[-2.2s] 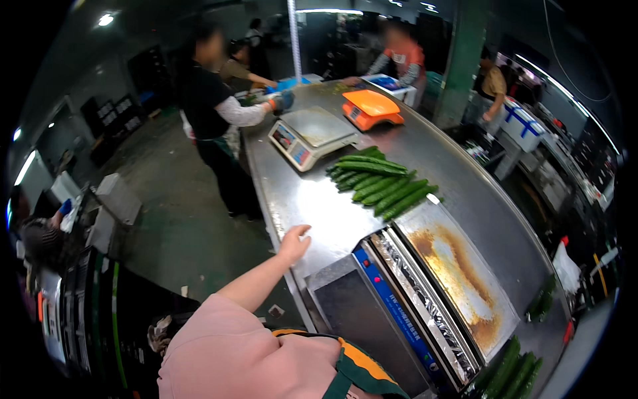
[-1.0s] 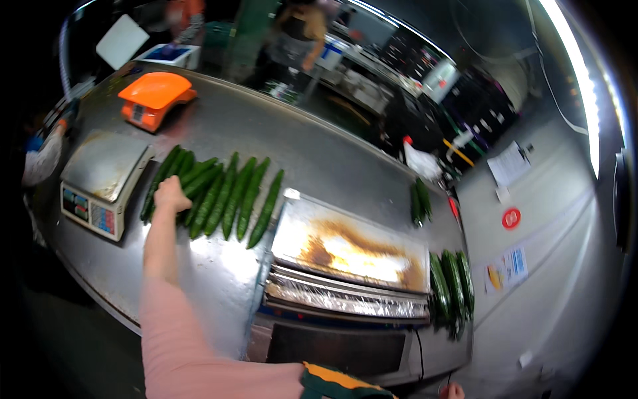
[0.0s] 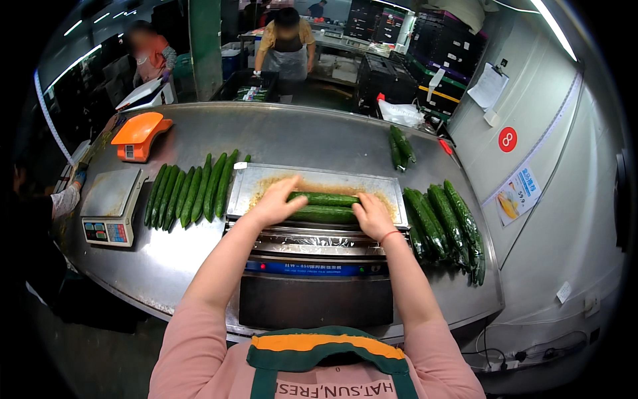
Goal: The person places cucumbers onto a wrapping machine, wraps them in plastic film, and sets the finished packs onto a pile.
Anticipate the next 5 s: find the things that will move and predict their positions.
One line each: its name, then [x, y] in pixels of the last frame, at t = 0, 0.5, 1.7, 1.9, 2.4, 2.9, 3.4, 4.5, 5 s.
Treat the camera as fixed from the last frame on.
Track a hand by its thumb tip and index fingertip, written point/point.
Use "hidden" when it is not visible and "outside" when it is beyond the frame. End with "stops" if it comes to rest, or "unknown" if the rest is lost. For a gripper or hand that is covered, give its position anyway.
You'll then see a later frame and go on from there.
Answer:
pair of green cucumbers: [321, 207] [317, 209] [318, 213] [319, 233] [303, 302] [267, 262] [306, 266] [318, 279] [499, 223]
clear plastic wrapping film: [314, 240] [311, 246] [318, 220] [319, 239] [318, 244] stops
left hand: [304, 198]/[299, 178] [240, 236]/[235, 241] [290, 228]/[285, 194] [290, 248]/[281, 219] [253, 277]/[252, 269] [258, 254]/[281, 247] [304, 293]/[328, 247] [317, 297]/[329, 262] [236, 271]/[234, 248]
right hand: [354, 206]/[359, 194] [386, 242]/[402, 252] [348, 229]/[354, 199] [354, 251]/[362, 223] [339, 324]/[342, 296] [310, 300]/[314, 273] [367, 266]/[362, 250] [343, 289]/[334, 253] [480, 240]/[495, 240]

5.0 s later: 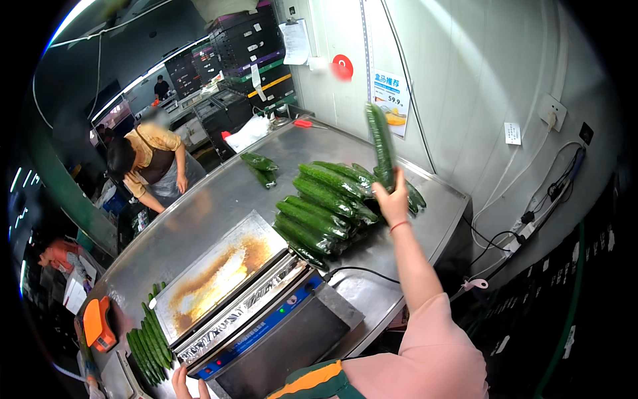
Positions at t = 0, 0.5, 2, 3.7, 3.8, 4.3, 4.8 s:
pair of green cucumbers: [382, 150] [409, 185] [399, 194] stops
pair of green cucumbers: [159, 302] [159, 302] [145, 325] [213, 292] [213, 292] [213, 292] [214, 297]
clear plastic wrapping film: [242, 314] [242, 314] [242, 314] [230, 325] [228, 322] [190, 297] [198, 302]
left hand: [199, 380]/[183, 368] [189, 395]/[184, 392] [168, 351]/[142, 328] [191, 350]/[196, 357] [191, 351]/[192, 354] [131, 321]/[137, 320] [204, 329]/[181, 301]
right hand: [374, 184]/[393, 166] [421, 188]/[421, 181] [398, 244]/[392, 245] [288, 273]/[305, 268] [287, 267]/[297, 264] [254, 210]/[252, 218] [247, 289]/[226, 262]

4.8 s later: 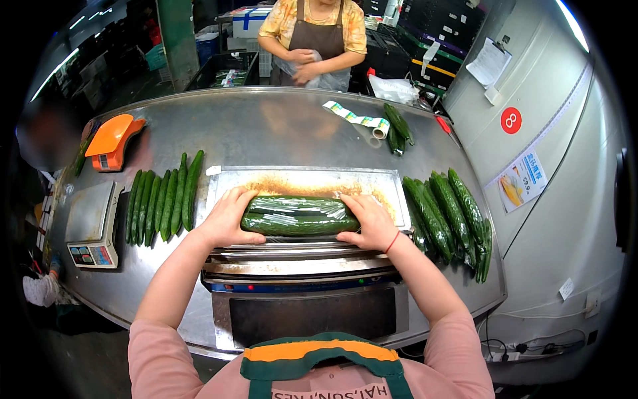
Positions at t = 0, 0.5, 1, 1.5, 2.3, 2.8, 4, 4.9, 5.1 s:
pair of green cucumbers: [300, 215] [304, 273] [286, 326] [250, 290] [326, 316] [374, 295] [486, 227] [484, 220] [484, 220]
clear plastic wrapping film: [300, 217] [304, 265] [309, 256] stops
left hand: [260, 238]/[255, 191] [267, 296]/[253, 258] [219, 302]/[225, 300] [178, 237]/[184, 226] [262, 310]/[275, 272] [338, 343]/[333, 281] [198, 298]/[185, 272] [157, 307]/[145, 297] [163, 280]/[154, 270]
right hand: [341, 233]/[345, 194] [353, 286]/[356, 253] [331, 338]/[332, 312] [299, 328]/[320, 286] [356, 318]/[369, 280] [383, 269]/[364, 241] [468, 247]/[483, 237] [478, 262]/[480, 267] [485, 278]/[486, 279]

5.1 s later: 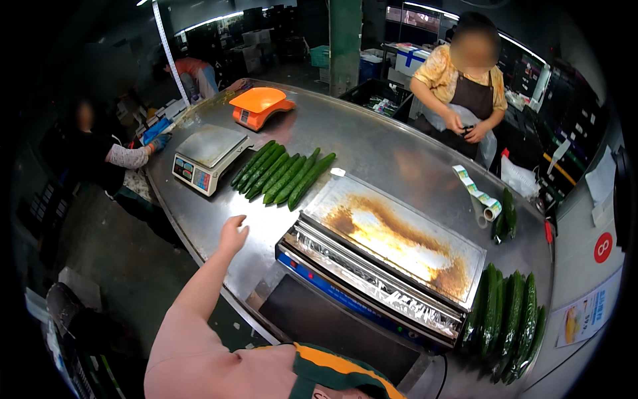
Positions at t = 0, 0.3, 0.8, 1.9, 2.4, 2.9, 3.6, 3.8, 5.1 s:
pair of green cucumbers: [305, 178] [305, 178] [313, 178] [394, 244] [392, 243] [402, 249] [402, 249] [402, 249] [312, 300]
clear plastic wrapping film: [369, 289] [369, 289] [369, 289] [369, 289] [369, 289] [376, 283] [403, 235] [402, 244] [374, 281]
left hand: [247, 228]/[244, 217] [315, 197]/[305, 184] [314, 204]/[302, 190] [372, 230]/[383, 211] [360, 220]/[369, 209] [306, 235]/[300, 235] [321, 152]/[327, 160] [360, 195]/[357, 201] [274, 258]/[309, 258]
right hand: outside outside outside [431, 248]/[435, 241] [432, 260]/[441, 248] [453, 313]/[461, 332] [507, 248]/[498, 250] [465, 256]/[462, 263] [333, 356]/[359, 330]

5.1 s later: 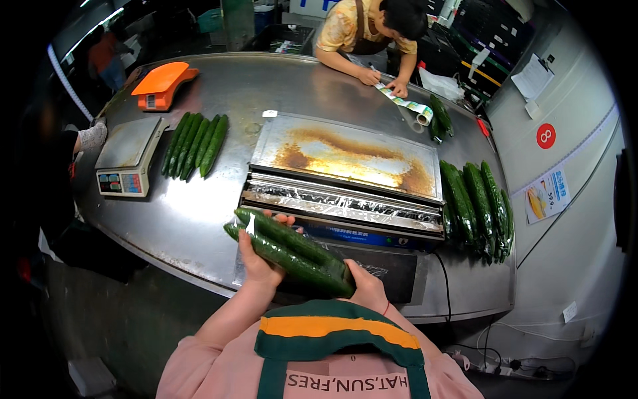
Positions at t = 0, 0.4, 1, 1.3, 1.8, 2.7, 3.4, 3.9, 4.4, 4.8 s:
pair of green cucumbers: [291, 251] [306, 233] [393, 247] [315, 211] [340, 219] [517, 204] [507, 223] stops
pair of green cucumbers: [209, 145] [209, 145] [209, 145] [209, 145] [209, 145] [209, 145] [214, 138] [212, 147] [357, 163] [348, 166]
left hand: [235, 226]/[269, 211] [341, 311]/[350, 298] [347, 284]/[356, 221] [312, 264]/[339, 223] [332, 226]/[373, 191] [211, 222]/[211, 208] [219, 162]/[204, 152] [216, 166]/[209, 160] [331, 177]/[342, 145] [330, 168]/[328, 133]
right hand: [336, 298]/[346, 261] [365, 266]/[376, 235] [468, 223]/[446, 175] [355, 254]/[384, 206] [377, 248]/[389, 200] [503, 225]/[517, 223] [509, 276]/[507, 274] [490, 284]/[489, 279] [386, 157]/[393, 141] [379, 167]/[382, 151]

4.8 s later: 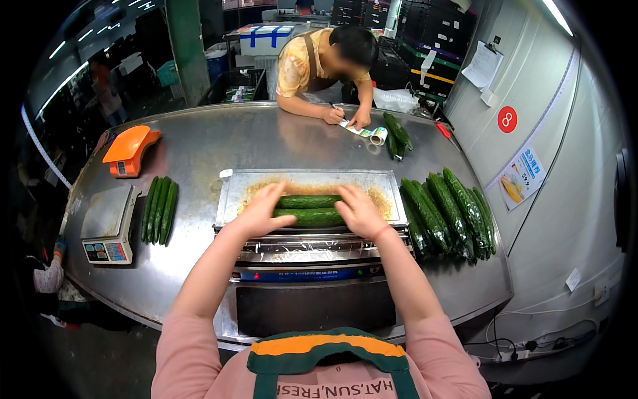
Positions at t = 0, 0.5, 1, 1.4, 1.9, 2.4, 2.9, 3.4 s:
pair of green cucumbers: [308, 210] [313, 212] [313, 212] [313, 212] [310, 217] [307, 303] [267, 292] [317, 304]
clear plastic wrapping film: [309, 246] [306, 251] [311, 228] [314, 208] [310, 221] [314, 250] stops
left hand: [291, 216]/[284, 183] [225, 245]/[219, 254] [194, 214]/[201, 226] [262, 200]/[261, 195] [281, 232]/[275, 203] [264, 287]/[274, 284] [241, 267]/[261, 264] [294, 320]/[304, 277]
right hand: [337, 205]/[340, 188] [385, 240]/[403, 249] [421, 206]/[416, 212] [368, 189]/[369, 192] [344, 233]/[343, 202] [343, 325]/[342, 288] [299, 328]/[310, 290] [335, 312]/[341, 279]

